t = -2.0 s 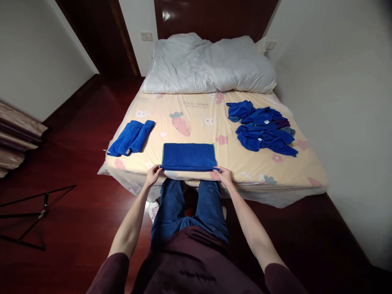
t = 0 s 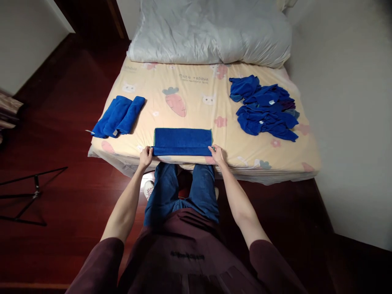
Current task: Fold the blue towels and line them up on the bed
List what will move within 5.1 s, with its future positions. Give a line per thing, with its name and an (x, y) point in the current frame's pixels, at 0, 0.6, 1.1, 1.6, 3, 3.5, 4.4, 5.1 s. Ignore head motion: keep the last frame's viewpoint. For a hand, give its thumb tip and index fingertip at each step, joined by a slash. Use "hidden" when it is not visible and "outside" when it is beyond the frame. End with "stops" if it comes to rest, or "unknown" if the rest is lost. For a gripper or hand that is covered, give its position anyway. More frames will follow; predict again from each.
left hand: (153, 147)/(153, 152) (154, 148)/(153, 150) (155, 163)/(161, 154) (159, 159)/(165, 148) (155, 156)/(158, 153) (153, 151)/(153, 153) (155, 148)/(153, 151) (153, 160)/(157, 150)
right hand: (209, 147)/(210, 148) (209, 148)/(212, 149) (215, 159)/(212, 149) (208, 156)/(204, 149) (212, 158)/(210, 154) (211, 154)/(214, 156) (211, 152)/(217, 157) (217, 161)/(217, 152)

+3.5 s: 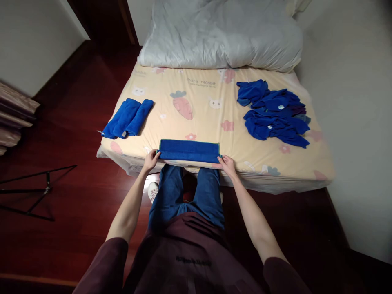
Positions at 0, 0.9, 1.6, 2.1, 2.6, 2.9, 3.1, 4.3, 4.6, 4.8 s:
left hand: (160, 152)/(159, 154) (161, 150)/(159, 152) (159, 161)/(163, 152) (164, 158)/(173, 149) (164, 157)/(172, 151) (161, 160)/(170, 153) (159, 158)/(167, 152) (161, 147)/(160, 144) stops
right hand: (218, 157)/(220, 160) (218, 156)/(224, 161) (224, 165)/(224, 156) (210, 162)/(209, 152) (215, 163)/(208, 155) (217, 166)/(209, 159) (218, 165)/(211, 158) (217, 152)/(218, 154) stops

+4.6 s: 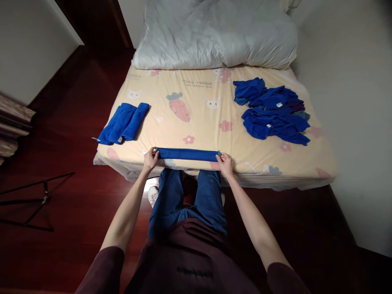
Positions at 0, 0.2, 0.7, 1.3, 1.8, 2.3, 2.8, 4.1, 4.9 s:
blue towel with green trim: (187, 154) (188, 153) (188, 153) (188, 152) (186, 154) (186, 154) (186, 149) (132, 114) (143, 116)
left hand: (159, 150)/(158, 148) (159, 150)/(158, 147) (186, 165)/(191, 153) (174, 159)/(171, 146) (165, 166)/(163, 164) (169, 148)/(168, 151) (172, 140)/(172, 139) (124, 97)/(123, 93) unknown
right hand: (217, 154)/(218, 154) (217, 154)/(219, 153) (188, 164)/(184, 152) (201, 162)/(204, 150) (210, 157)/(208, 149) (207, 156)/(204, 152) (197, 158)/(196, 146) (126, 124)/(132, 120) (134, 130)/(139, 126)

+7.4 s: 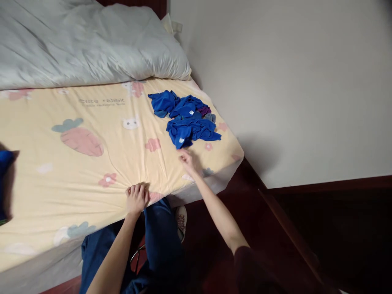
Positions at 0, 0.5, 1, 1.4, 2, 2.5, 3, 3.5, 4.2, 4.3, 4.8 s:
blue towel with white tag: (189, 133) (147, 191) (102, 258) outside outside outside outside outside (100, 205) (89, 191) (117, 182)
left hand: (146, 190)/(146, 186) (110, 273)/(114, 261) outside unknown
right hand: (179, 156)/(177, 151) (107, 288)/(99, 288) (134, 252)/(142, 226) (149, 237)/(141, 235) (172, 283)/(168, 286) (184, 245)/(186, 247) (213, 189)/(209, 182) (238, 230)/(235, 222) (209, 142)/(208, 139) (210, 136)/(208, 131) (195, 172)/(192, 172)

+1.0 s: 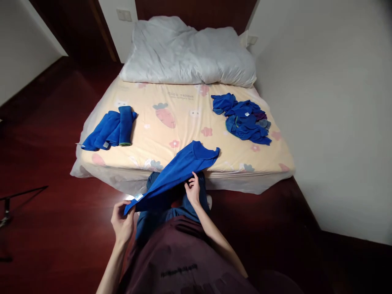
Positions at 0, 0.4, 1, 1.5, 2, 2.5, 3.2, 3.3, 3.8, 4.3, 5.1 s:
blue towel with white tag: (175, 173) (158, 187) (135, 210) (131, 202) (171, 167) (175, 185) (195, 134) (194, 125) (188, 139) (187, 149) (185, 150)
left hand: (136, 204)/(131, 204) (84, 220)/(81, 221) (37, 230)/(31, 236) (39, 203)/(41, 204) (64, 151)/(66, 146) (75, 194)/(75, 201) (114, 101)/(111, 105) (110, 93)/(110, 96) (133, 149)/(135, 150) (130, 167)/(134, 168) (143, 131)/(145, 128)
right hand: (186, 184)/(192, 174) (195, 182)/(191, 179) (205, 215)/(202, 215) (220, 196)/(221, 198) (261, 154)/(257, 152) (274, 195)/(271, 192) (266, 125)/(266, 123) (268, 120)/(268, 117) (239, 156)/(236, 156) (237, 167)/(234, 167) (228, 136)/(228, 134)

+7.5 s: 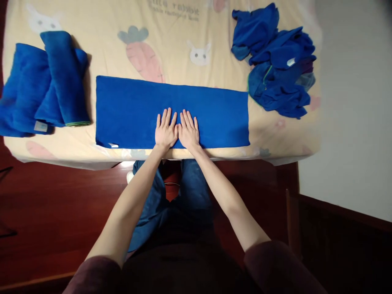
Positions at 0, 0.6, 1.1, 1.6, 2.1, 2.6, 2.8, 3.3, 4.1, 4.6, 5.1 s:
blue towel with white tag: (173, 114) (173, 114) (173, 114) (173, 114) (173, 114) (180, 119) (180, 118) (180, 118) (283, 134) hidden outside
left hand: (181, 127)/(178, 112) (133, 129)/(121, 114) (117, 131)/(102, 118) (129, 186)/(120, 173) (140, 181)/(145, 174) (178, 90)/(182, 87) (182, 87)/(183, 84) (184, 74)/(185, 71) unknown
right hand: (177, 126)/(179, 112) (222, 126)/(227, 116) (243, 129)/(247, 121) (232, 157)/(234, 150) (182, 156)/(181, 152) (183, 148)/(180, 146) (183, 146)/(179, 145) (184, 150)/(181, 150) outside/(375, 187) unknown

